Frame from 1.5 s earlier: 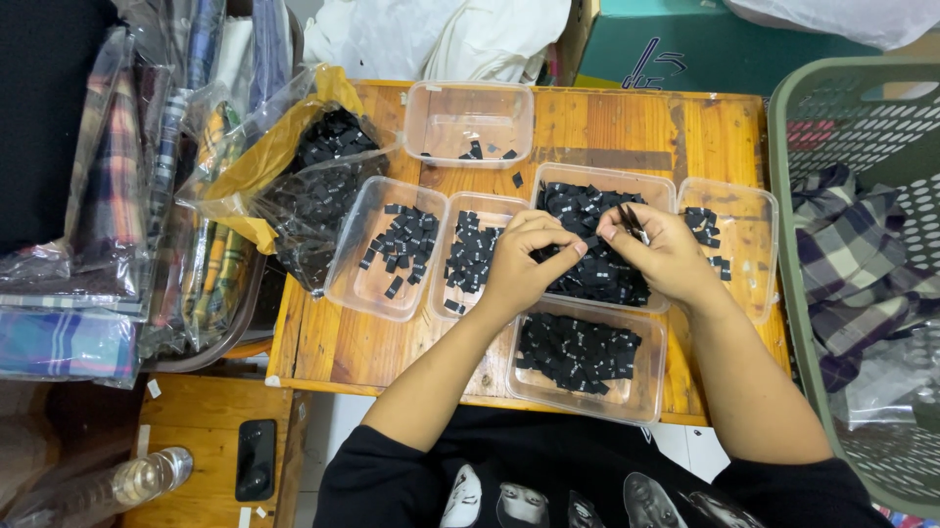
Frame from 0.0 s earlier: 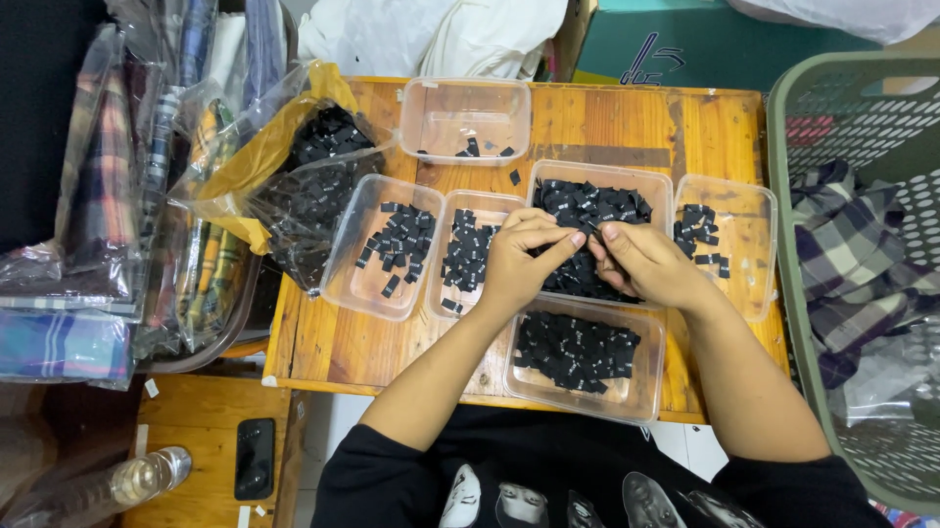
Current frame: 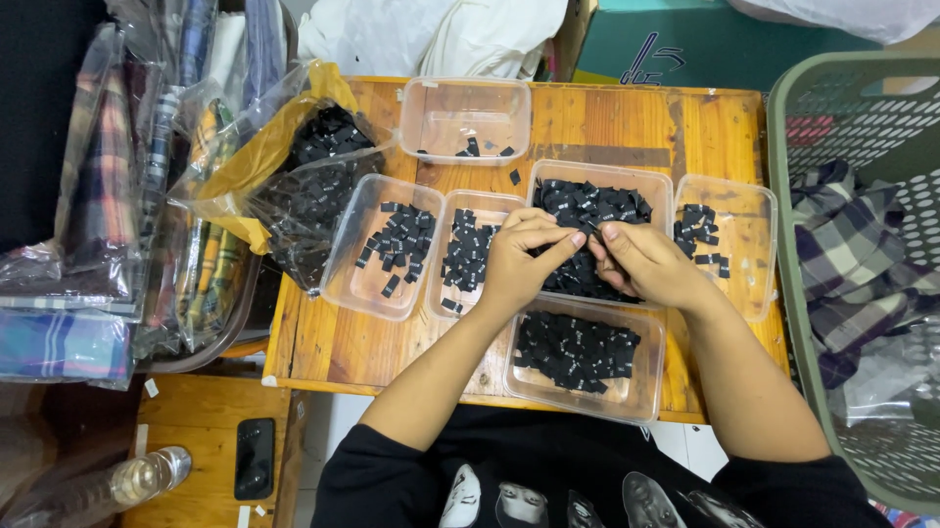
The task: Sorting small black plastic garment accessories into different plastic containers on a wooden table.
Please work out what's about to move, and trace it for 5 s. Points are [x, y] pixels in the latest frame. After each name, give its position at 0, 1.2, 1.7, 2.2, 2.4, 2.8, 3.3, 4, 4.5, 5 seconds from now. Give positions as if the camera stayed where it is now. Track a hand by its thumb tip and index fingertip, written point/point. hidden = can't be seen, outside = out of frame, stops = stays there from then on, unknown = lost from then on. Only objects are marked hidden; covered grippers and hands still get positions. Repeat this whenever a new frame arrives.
black thread snips: [598, 235] [597, 235] [596, 234] [596, 233] [596, 235] [595, 234] [597, 232] [599, 231] [605, 225] [622, 229]
right hand: [609, 225]/[602, 270] [603, 224]/[605, 266] [604, 225]/[607, 265] [603, 226]/[606, 267] [603, 228]/[609, 268] [602, 226]/[613, 271] [602, 222]/[617, 271] [605, 221]/[613, 266] [614, 212]/[613, 258] [593, 243]/[589, 235]

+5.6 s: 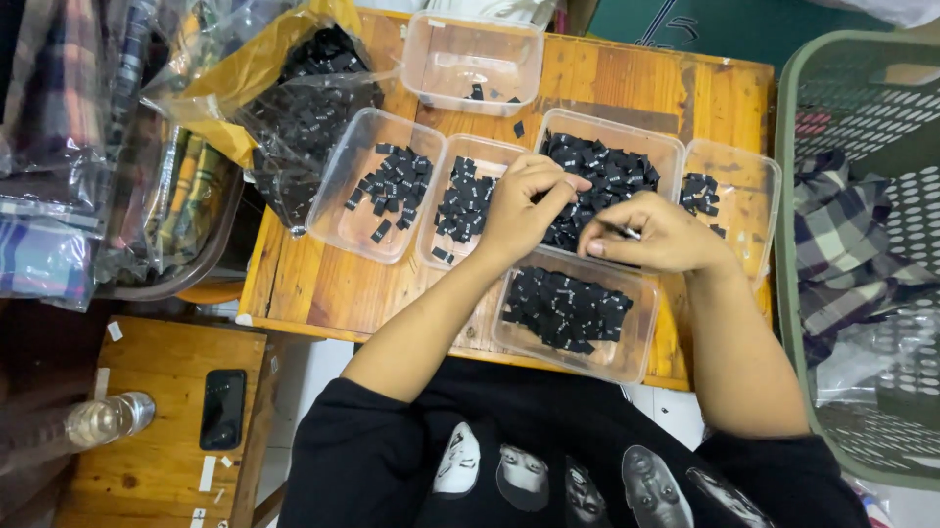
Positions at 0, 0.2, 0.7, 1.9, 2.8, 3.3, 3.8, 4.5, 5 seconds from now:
black thread snips: [624, 232] [670, 170] [608, 201] [642, 166] [633, 177] [595, 190] stops
right hand: [582, 248]/[575, 250] [620, 172]/[618, 165] [595, 217]/[594, 196] [599, 172]/[599, 167] [640, 153]/[588, 189] [599, 173]/[598, 222] stops

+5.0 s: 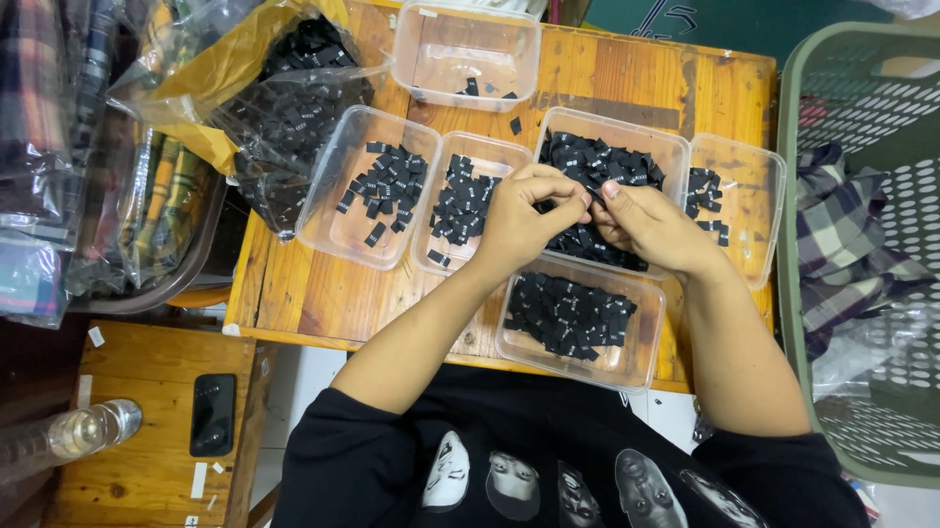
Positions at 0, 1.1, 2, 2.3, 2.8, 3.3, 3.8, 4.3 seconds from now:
black thread snips: [599, 195] [641, 181] [653, 179] [661, 173] [655, 182] [652, 181] [660, 169] [605, 184]
left hand: [585, 205]/[588, 201] [585, 200]/[590, 189] [586, 177]/[592, 176] [589, 189]/[595, 200] [584, 194]/[588, 188] [594, 207]/[592, 194] [591, 200]/[593, 193] [589, 193]/[589, 179]
right hand: [599, 175]/[611, 227] [596, 195]/[597, 185] [607, 181]/[611, 176] [620, 172]/[626, 171] [601, 198]/[608, 185] [600, 193]/[604, 180] [619, 177]/[615, 173] [620, 178]/[593, 209]

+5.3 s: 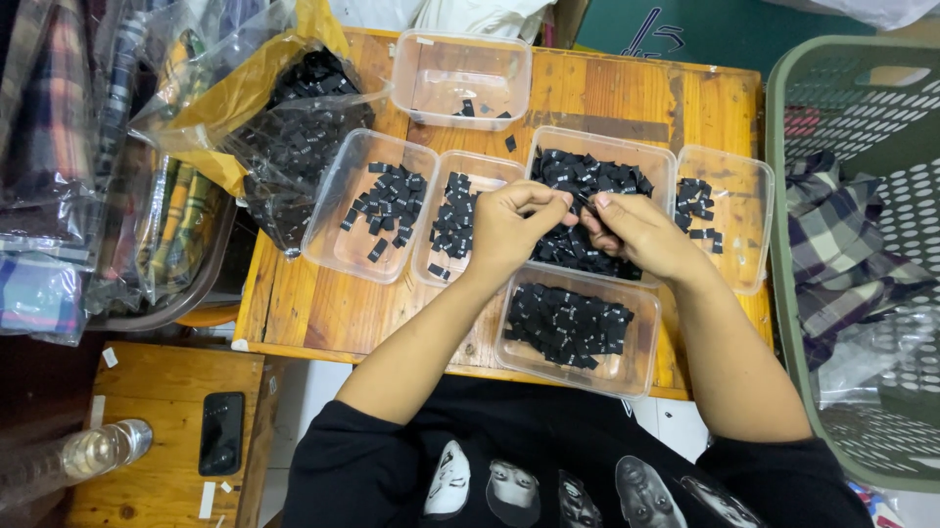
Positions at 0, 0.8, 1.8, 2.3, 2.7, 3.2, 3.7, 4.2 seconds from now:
black thread snips: [589, 204] [589, 206] [589, 206] [611, 195] [653, 190] [634, 185] [626, 185] [624, 200]
small black size label: [573, 201] [580, 207] [582, 209] [568, 199] [497, 158] [499, 171] [486, 161] hidden
left hand: [567, 202]/[574, 196] [577, 217]/[579, 206] [575, 213]/[578, 204] [563, 199]/[565, 192] [491, 164]/[498, 164] [497, 166]/[498, 171] [484, 161]/[484, 162] [420, 150]/[406, 120]
right hand: [596, 193]/[591, 235] [593, 192]/[597, 233] [593, 195]/[601, 233] [621, 177]/[615, 221] [672, 174]/[638, 212] [640, 170]/[616, 207] [635, 175]/[609, 210] [597, 196]/[590, 201]

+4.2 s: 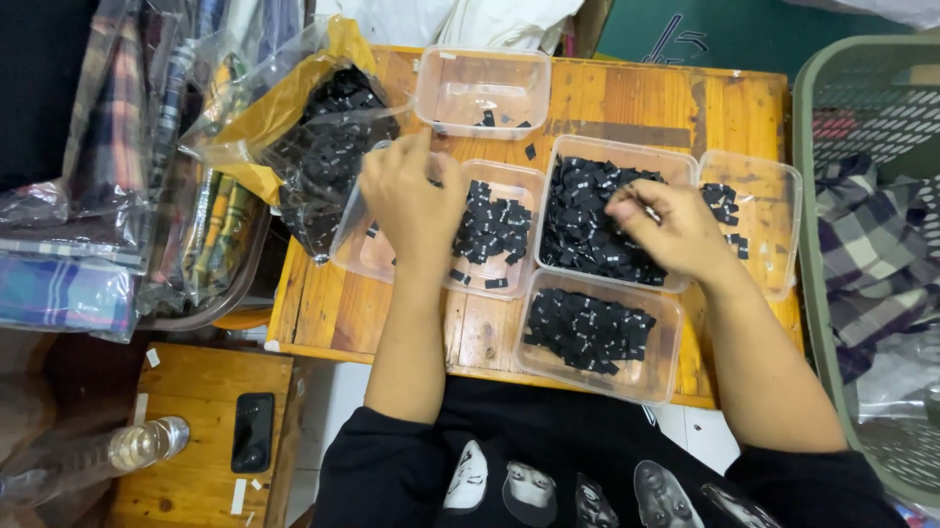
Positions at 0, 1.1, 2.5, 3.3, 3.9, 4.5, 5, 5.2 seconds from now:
black thread snips: [640, 207] [636, 211] [648, 212] [669, 193] [671, 195] [650, 221] [653, 206] [652, 204]
left hand: [441, 162]/[428, 133] [576, 256]/[559, 255] [581, 221]/[589, 221] [590, 218]/[590, 211] [565, 199]/[590, 214] [592, 210]/[591, 199] [599, 228]/[598, 225] [596, 226]/[595, 223]
right hand: [614, 204]/[607, 208] [608, 215]/[605, 208] [613, 213]/[607, 214] [625, 203]/[624, 192] [621, 207]/[624, 198] [605, 233]/[610, 233] [610, 222]/[611, 216] [611, 213]/[610, 210]

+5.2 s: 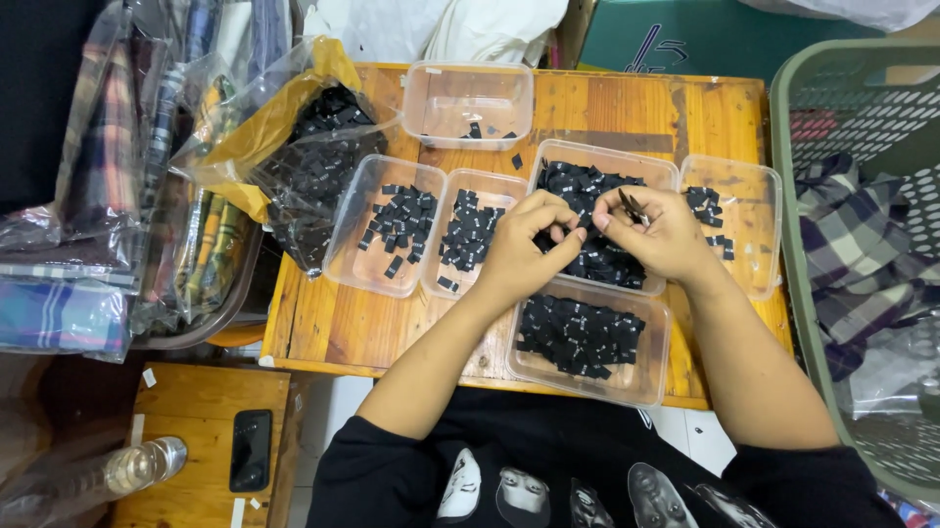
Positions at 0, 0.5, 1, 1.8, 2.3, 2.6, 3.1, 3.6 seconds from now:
black thread snips: [633, 208] [634, 210] [619, 217] [595, 223] [594, 224] [594, 223] [594, 225] [631, 218]
right hand: [594, 219]/[593, 216] [594, 219]/[592, 217] [621, 195]/[592, 227] [598, 208]/[608, 257] [598, 209]/[613, 257] [599, 209]/[615, 257] [597, 213]/[611, 258] [655, 203]/[625, 230]

